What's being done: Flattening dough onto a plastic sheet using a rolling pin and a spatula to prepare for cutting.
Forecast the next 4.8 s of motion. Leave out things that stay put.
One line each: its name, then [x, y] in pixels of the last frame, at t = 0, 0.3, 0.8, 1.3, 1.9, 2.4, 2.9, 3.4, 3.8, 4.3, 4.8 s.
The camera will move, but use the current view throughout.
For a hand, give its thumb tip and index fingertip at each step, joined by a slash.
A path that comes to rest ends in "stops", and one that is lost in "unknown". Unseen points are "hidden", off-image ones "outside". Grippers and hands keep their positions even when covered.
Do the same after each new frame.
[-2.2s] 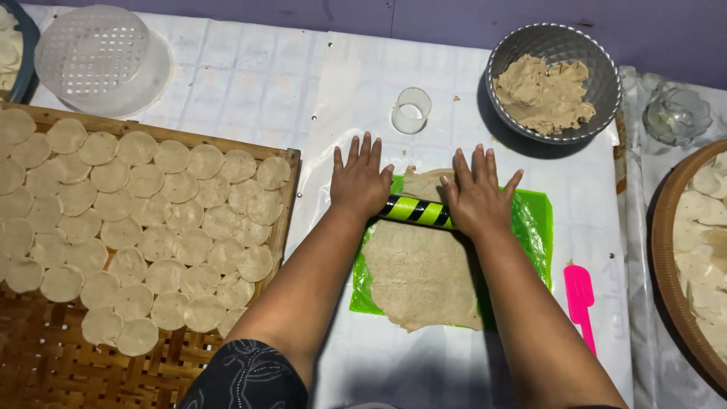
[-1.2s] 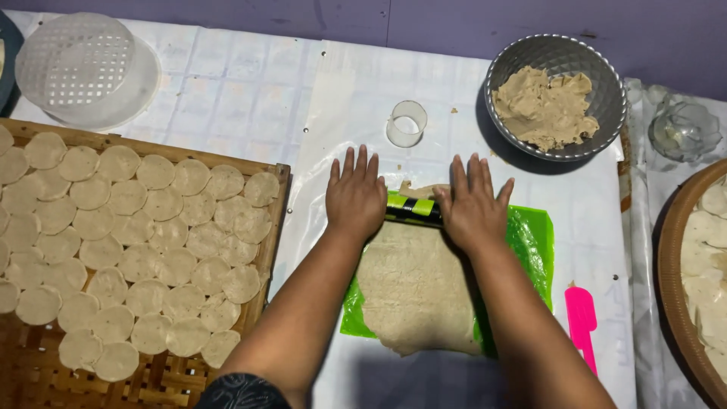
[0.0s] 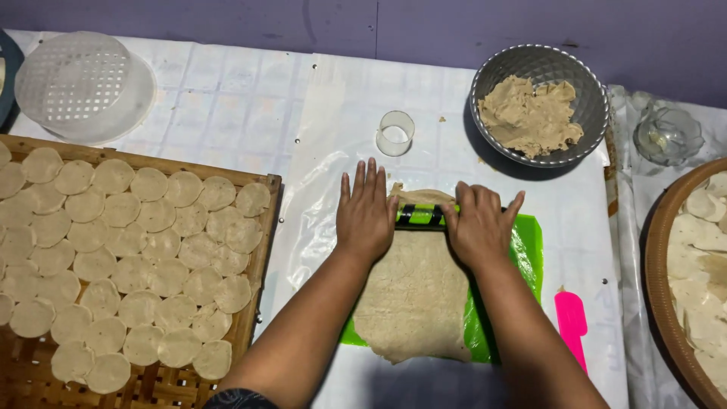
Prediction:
green and black striped rolling pin: [423, 217] [421, 197] [416, 202] [426, 289] [429, 280] [422, 277] [407, 272] [430, 274] [440, 300] [392, 362] [385, 375]
pink spatula: [573, 327] [573, 327] [573, 327] [573, 327] [475, 399] [463, 247] [411, 192] [521, 198] [466, 185] [457, 185] [399, 233]
trimmed dough scrap: hidden hidden hidden hidden hidden hidden hidden [423, 185] [419, 182] [423, 187] [373, 252]
left hand: [396, 196]/[379, 168] [391, 155]/[364, 132] [357, 176]/[344, 145] [387, 293]/[373, 240] [426, 313]/[413, 262] [386, 296]/[371, 258] [359, 278]/[342, 240] [393, 279]/[396, 241] [389, 306]/[389, 271] [344, 373]/[338, 337] [340, 389]/[336, 355]
right hand: [444, 205]/[462, 185] [442, 161]/[460, 163] [446, 227]/[457, 201] [538, 316]/[547, 303] [459, 349]/[453, 351] [463, 236]/[466, 230] [411, 192]/[417, 191] [517, 194]/[534, 195] [460, 186]/[473, 185] [456, 189]/[465, 202] [411, 235]/[411, 230]

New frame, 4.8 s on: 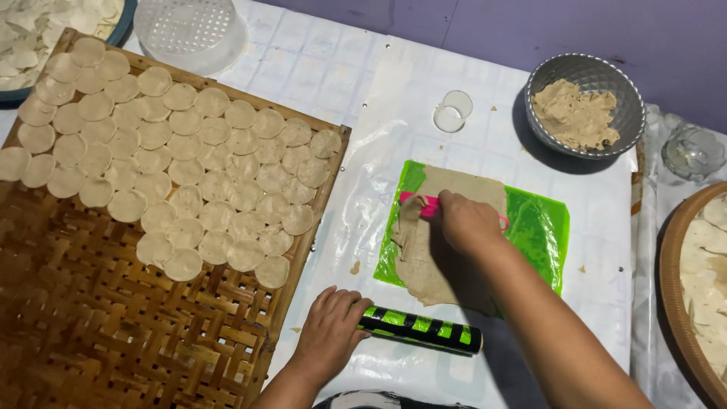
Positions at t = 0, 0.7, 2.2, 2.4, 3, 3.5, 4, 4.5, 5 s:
green and black striped rolling pin: [411, 326] [429, 300] [404, 242] [412, 247] [398, 286] [400, 310] [423, 272] [409, 319] [408, 312]
pink spatula: [435, 208] [577, 284] [572, 296] stops
trimmed dough scrap: [409, 222] [405, 203] stops
left hand: [367, 334]/[369, 302] [383, 308]/[383, 273] [375, 226]/[367, 198] [388, 194]/[375, 164] [370, 283]/[365, 245] [369, 309]/[370, 280] [411, 235]/[401, 203] [387, 336]/[379, 287] [395, 249]/[367, 225]
right hand: [447, 209]/[446, 206] [539, 280]/[546, 262] [433, 231]/[453, 206] [444, 205]/[461, 182] [422, 286]/[443, 252] [444, 337]/[451, 306] [458, 255]/[466, 234] [441, 348]/[454, 314] [440, 343]/[453, 310]

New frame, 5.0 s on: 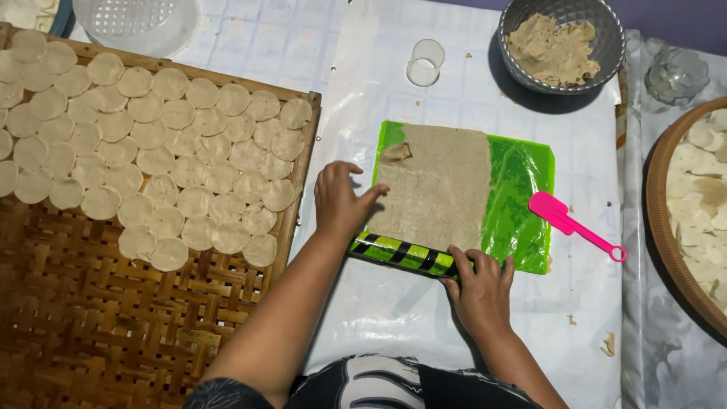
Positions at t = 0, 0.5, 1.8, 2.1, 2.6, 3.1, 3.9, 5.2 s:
green and black striped rolling pin: [409, 256] [414, 259] [408, 252] [420, 184] [413, 158] [425, 141] [425, 150] [409, 268]
left hand: [388, 194]/[357, 174] [397, 148]/[389, 144] [372, 142]/[371, 118] [374, 164]/[374, 147] [382, 134]/[372, 112] [386, 113]/[372, 84] [376, 86]/[360, 61] [348, 265]/[369, 240]
right hand: [443, 281]/[453, 248] [442, 281]/[451, 245] [447, 277]/[446, 239] [448, 209]/[449, 175] [439, 142]/[452, 121] [436, 144]/[453, 121] [445, 180]/[458, 151] [453, 285]/[445, 253]

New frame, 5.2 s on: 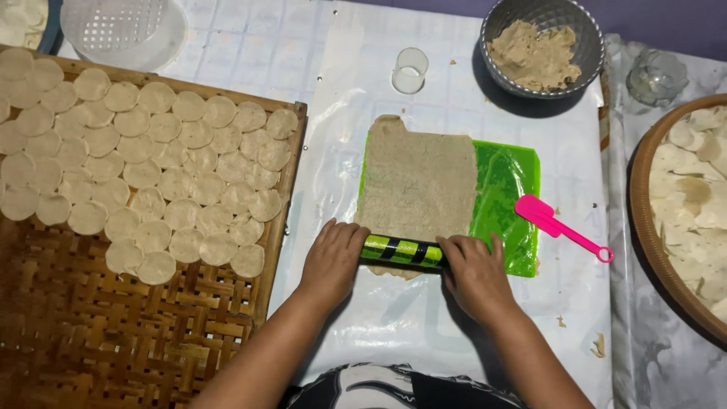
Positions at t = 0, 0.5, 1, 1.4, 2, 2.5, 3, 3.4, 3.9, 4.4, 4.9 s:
green and black striped rolling pin: [404, 252] [436, 220] [431, 252] [432, 280] [333, 162] [339, 172] [337, 174] [337, 169] stops
pink spatula: [556, 225] [556, 225] [556, 225] [556, 225] [513, 235] [392, 253] [476, 271] [512, 239] [411, 126] [455, 125] [526, 135]
left hand: [345, 250]/[365, 225] [421, 174]/[413, 148] [404, 239]/[398, 206] [379, 281]/[390, 255] [333, 210]/[305, 184] [333, 221]/[318, 196] [332, 223]/[317, 198] [331, 223]/[331, 201] [333, 222]/[337, 203] stops
right hand: [448, 269]/[440, 237] [469, 190]/[474, 167] [455, 255]/[476, 221] [515, 257]/[513, 239] [516, 246]/[520, 238] [390, 260]/[397, 256] [475, 274]/[483, 275] [516, 247]/[518, 242] [409, 132]/[417, 129] [453, 129]/[457, 127] [513, 130]/[533, 130]

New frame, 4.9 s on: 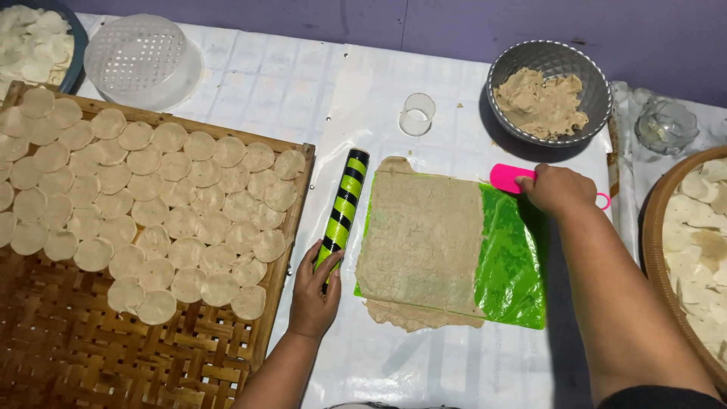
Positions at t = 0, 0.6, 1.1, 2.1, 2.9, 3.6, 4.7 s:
green and black striped rolling pin: [342, 212] [343, 215] [340, 213] [339, 216] [339, 216] [343, 217] [474, 248]
pink spatula: [532, 185] [412, 164] [521, 233] [448, 364] [399, 325] [492, 246] [574, 340]
small dough scrap: [394, 166] [382, 161] [497, 215] [474, 234] [474, 234] hidden hidden
ragged dough strip: [418, 316] [418, 316] [418, 316] [418, 316] [372, 315] [475, 231] [481, 229]
left hand: [336, 272]/[340, 252] [337, 270]/[342, 251] [335, 272]/[339, 252] [333, 273]/[337, 254] [334, 272]/[337, 253] [336, 271]/[341, 252] [444, 263]/[454, 231]
right hand: [518, 180]/[538, 180] [402, 165]/[416, 171] [521, 244]/[521, 249] [452, 375]/[462, 378] [397, 329]/[407, 335] [494, 272]/[496, 243] [517, 274]/[519, 232]

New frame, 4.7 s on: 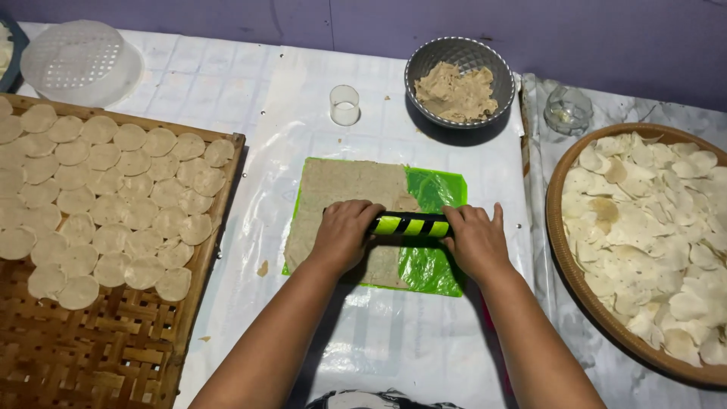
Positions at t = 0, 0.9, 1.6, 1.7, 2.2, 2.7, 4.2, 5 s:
green and black striped rolling pin: [403, 224] [403, 198] [403, 216] [402, 225] [404, 235] [399, 255] [408, 168] [399, 185]
left hand: [375, 239]/[381, 207] [376, 165]/[371, 132] [377, 171]/[361, 143] [374, 185]/[365, 156] [375, 194]/[357, 166] [368, 234]/[361, 203] [379, 133]/[361, 116] [373, 184]/[365, 162]
right hand: [445, 246]/[444, 208] [436, 162]/[449, 148] [430, 175]/[442, 154] [429, 186]/[436, 167] [432, 201]/[440, 181] [426, 237]/[430, 210] [436, 147]/[441, 150] [420, 205]/[443, 173]

